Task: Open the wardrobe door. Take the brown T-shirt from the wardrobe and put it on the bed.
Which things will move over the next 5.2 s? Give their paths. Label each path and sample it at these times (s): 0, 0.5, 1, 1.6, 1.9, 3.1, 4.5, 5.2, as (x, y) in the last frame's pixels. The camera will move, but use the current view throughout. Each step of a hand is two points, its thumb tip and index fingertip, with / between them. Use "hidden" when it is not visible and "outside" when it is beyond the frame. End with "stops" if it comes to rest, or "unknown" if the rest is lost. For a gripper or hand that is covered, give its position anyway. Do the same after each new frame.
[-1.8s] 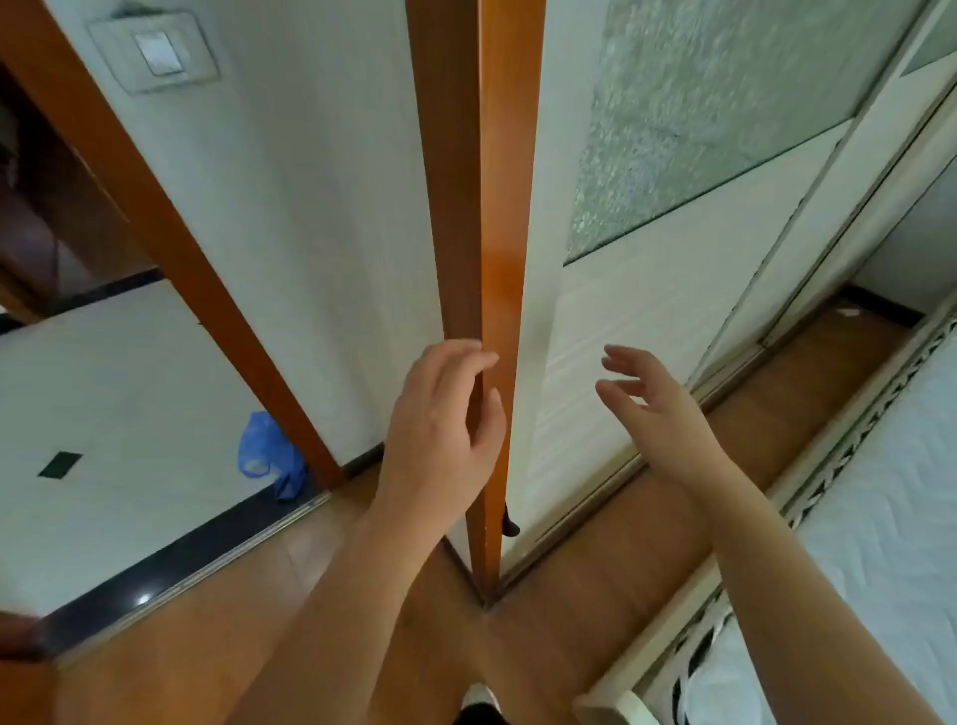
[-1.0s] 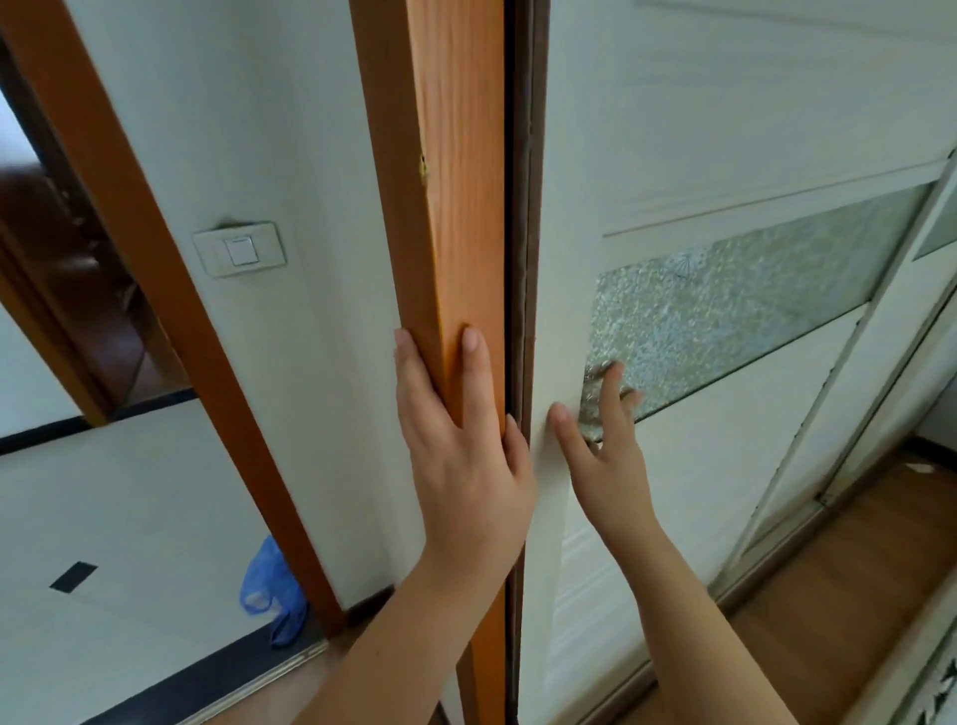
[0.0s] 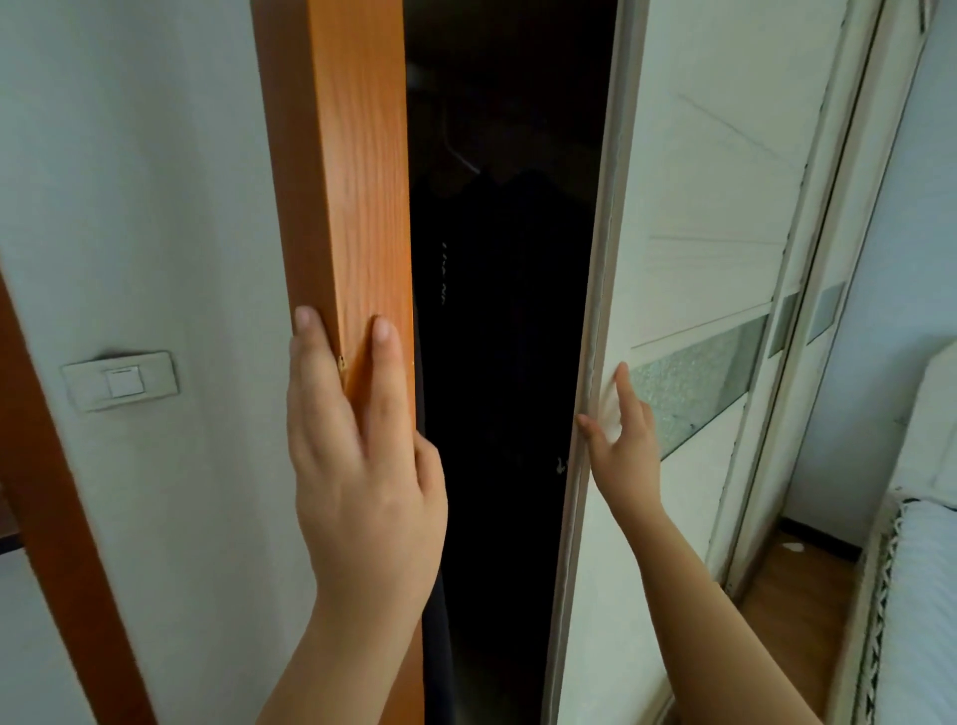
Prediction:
white sliding wardrobe door: (695, 386) (745, 376) (756, 383) (793, 359) (799, 352) (715, 585) stops
brown T-shirt on blue hanger: hidden hidden hidden (573, 357) (573, 357) (573, 357) (638, 319) (821, 517)
left hand: (387, 413)/(361, 316) (396, 419)/(369, 308) (406, 414)/(364, 294) (532, 404)/(514, 347) (602, 363)/(581, 309) (564, 270)/(563, 234) (554, 226)/(552, 208) (709, 326)/(701, 287)
right hand: (583, 408)/(623, 355) (618, 393)/(656, 348) (639, 388)/(671, 345) (672, 369)/(700, 334) (681, 365)/(709, 331) (650, 217)/(646, 209) (690, 168)/(684, 178) outside

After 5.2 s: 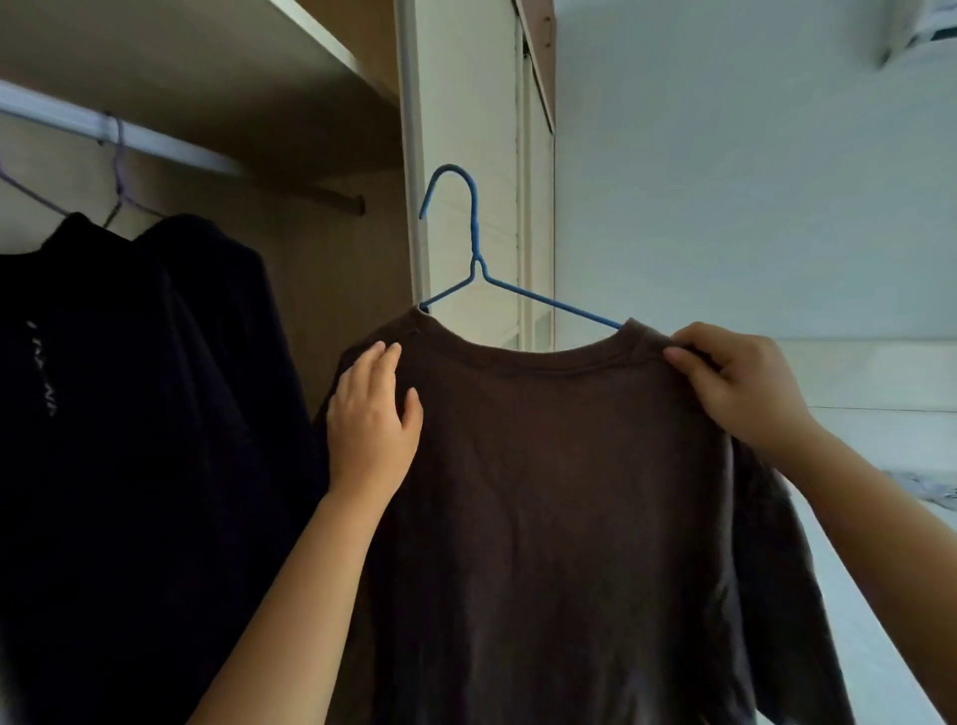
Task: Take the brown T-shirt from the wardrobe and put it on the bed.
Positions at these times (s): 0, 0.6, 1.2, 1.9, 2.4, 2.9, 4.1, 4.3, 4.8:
brown T-shirt on blue hanger: (553, 561) (727, 700) hidden hidden hidden outside outside outside outside
left hand: (409, 391)/(392, 348) (532, 429)/(527, 442) outside unknown
right hand: (662, 348)/(662, 355) outside/(955, 450) unknown

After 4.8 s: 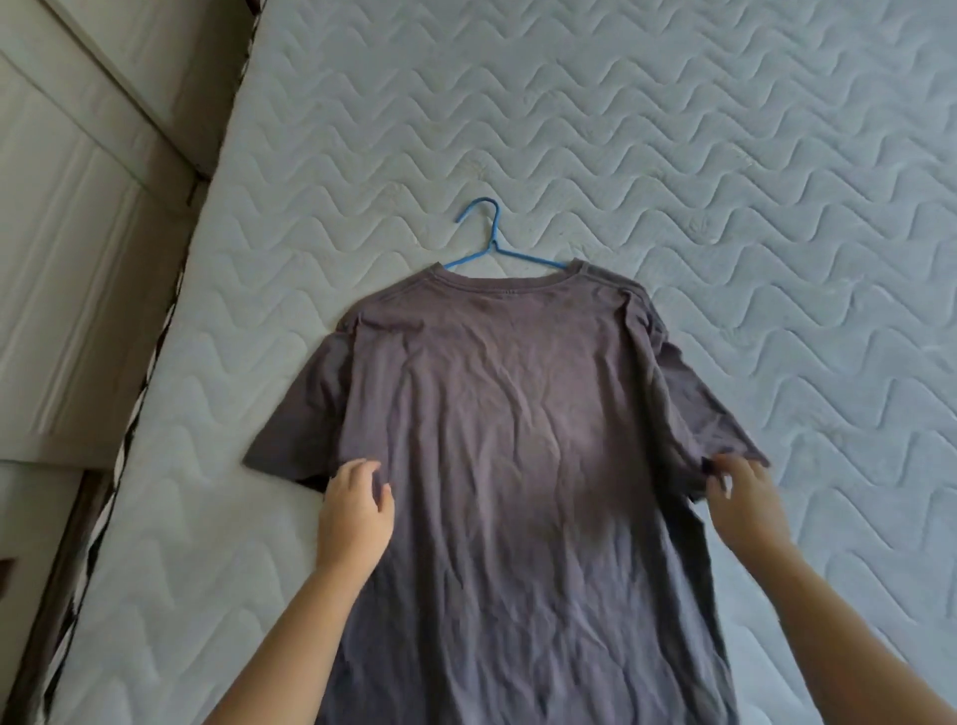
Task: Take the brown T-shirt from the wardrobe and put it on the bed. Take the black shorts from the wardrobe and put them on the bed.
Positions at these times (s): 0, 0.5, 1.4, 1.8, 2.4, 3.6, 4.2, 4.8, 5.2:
brown T-shirt on blue hanger: (516, 508) (503, 589) stops
left hand: (385, 490)/(377, 472) outside outside unknown
right hand: (716, 481)/(713, 463) outside outside outside unknown

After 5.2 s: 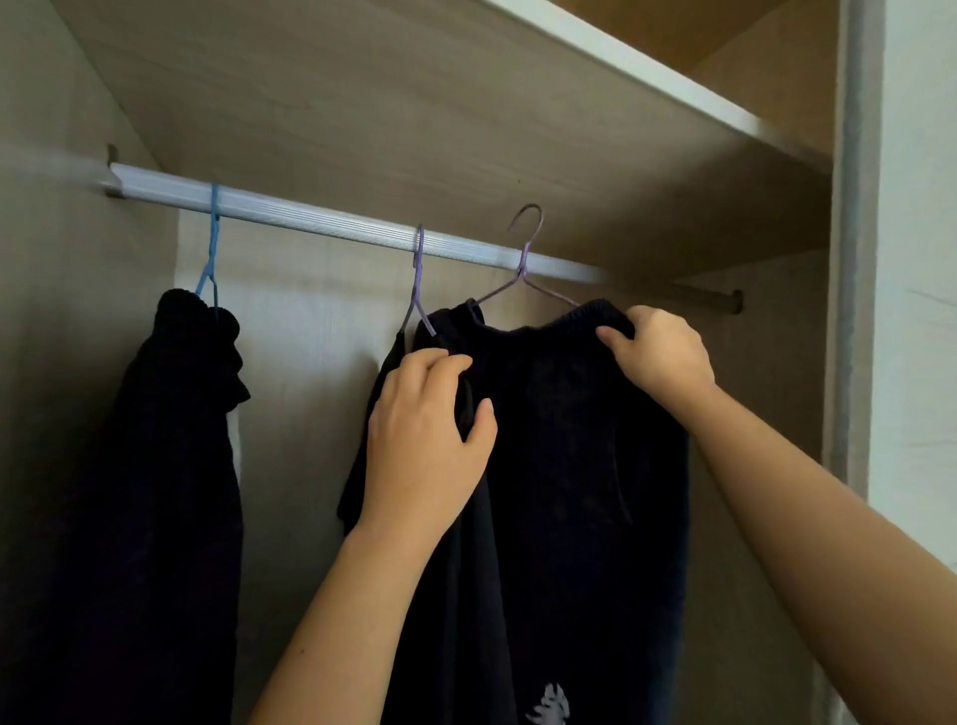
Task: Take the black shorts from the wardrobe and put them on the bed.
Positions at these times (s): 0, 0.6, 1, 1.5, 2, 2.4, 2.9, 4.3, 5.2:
black shorts on purple hanger: (576, 523) outside hidden hidden hidden hidden hidden hidden hidden
left hand: (483, 397)/(468, 354) (593, 464)/(582, 417) outside/(878, 635) unknown
right hand: (601, 322)/(625, 342) outside unknown

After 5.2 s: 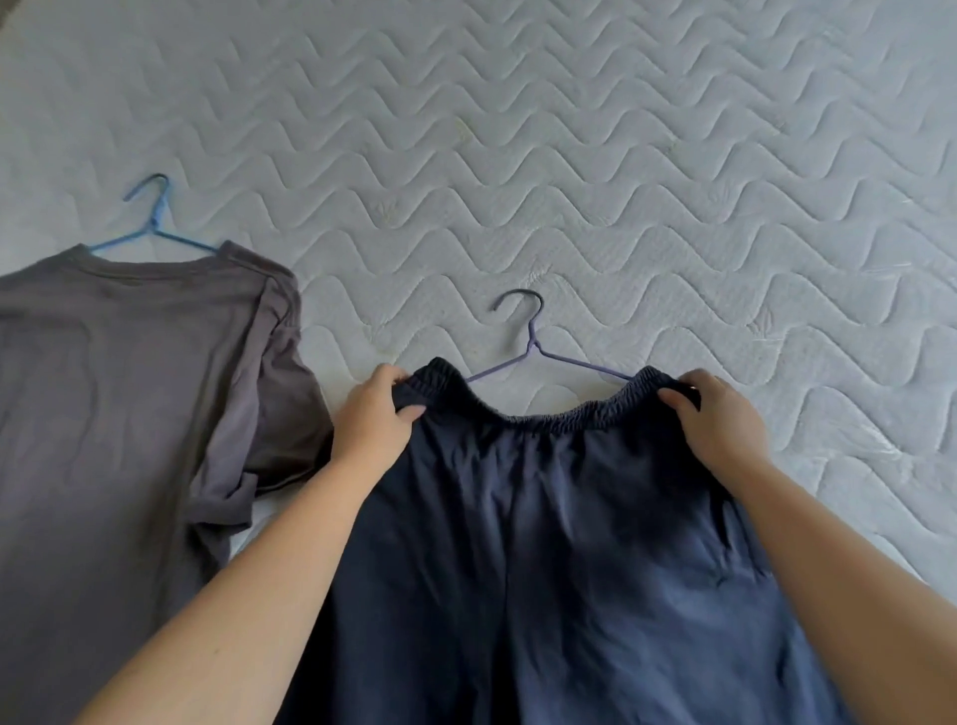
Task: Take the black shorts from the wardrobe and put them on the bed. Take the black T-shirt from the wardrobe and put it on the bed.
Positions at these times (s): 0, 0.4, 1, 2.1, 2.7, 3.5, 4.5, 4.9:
left hand: (421, 401)/(403, 379) (382, 402)/(375, 406) (386, 445)/(363, 412) unknown
right hand: (665, 385)/(676, 385) (671, 403)/(696, 395) (756, 437)/(758, 407) unknown

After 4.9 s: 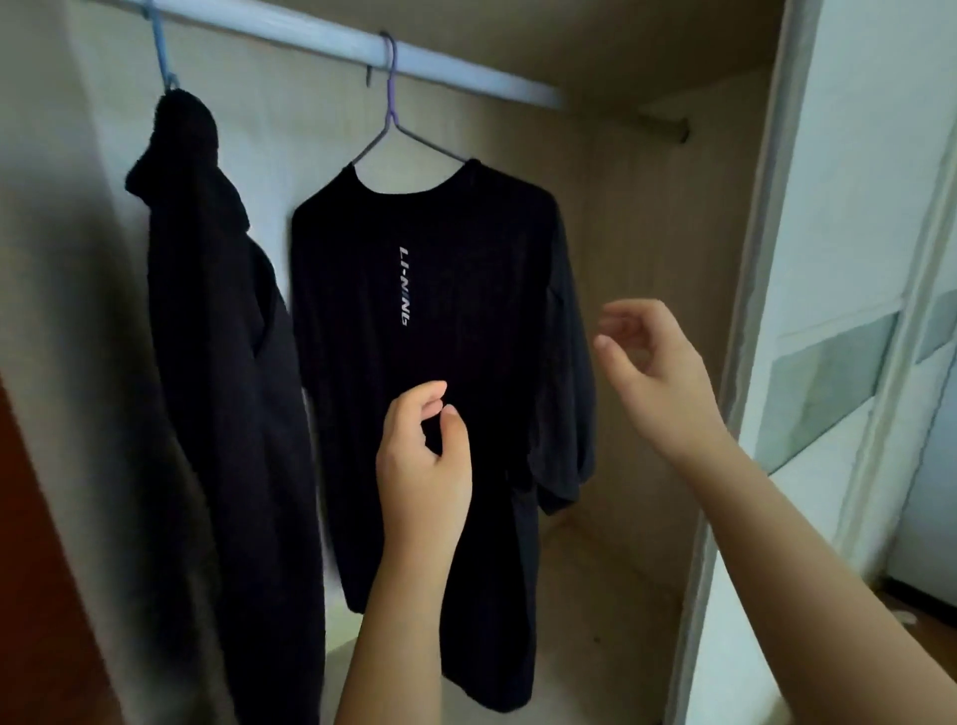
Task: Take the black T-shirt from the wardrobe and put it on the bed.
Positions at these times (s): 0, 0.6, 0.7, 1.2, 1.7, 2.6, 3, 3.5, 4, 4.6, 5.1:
black Li-Ning T-shirt on purple hanger: (441, 404) (454, 355) (459, 357) (465, 338) (470, 321) (631, 431) (736, 602) outside hidden hidden hidden
left hand: (450, 406)/(452, 375) (377, 205)/(362, 185) (361, 190)/(344, 168) (331, 191)/(329, 199) (335, 150)/(337, 152) (505, 264)/(505, 266) (664, 400)/(655, 400) outside unknown
right hand: (598, 334)/(597, 307) (513, 176)/(534, 188) (520, 176)/(536, 190) (563, 135)/(567, 145) (576, 88)/(582, 97) (822, 238)/(827, 251) outside unknown

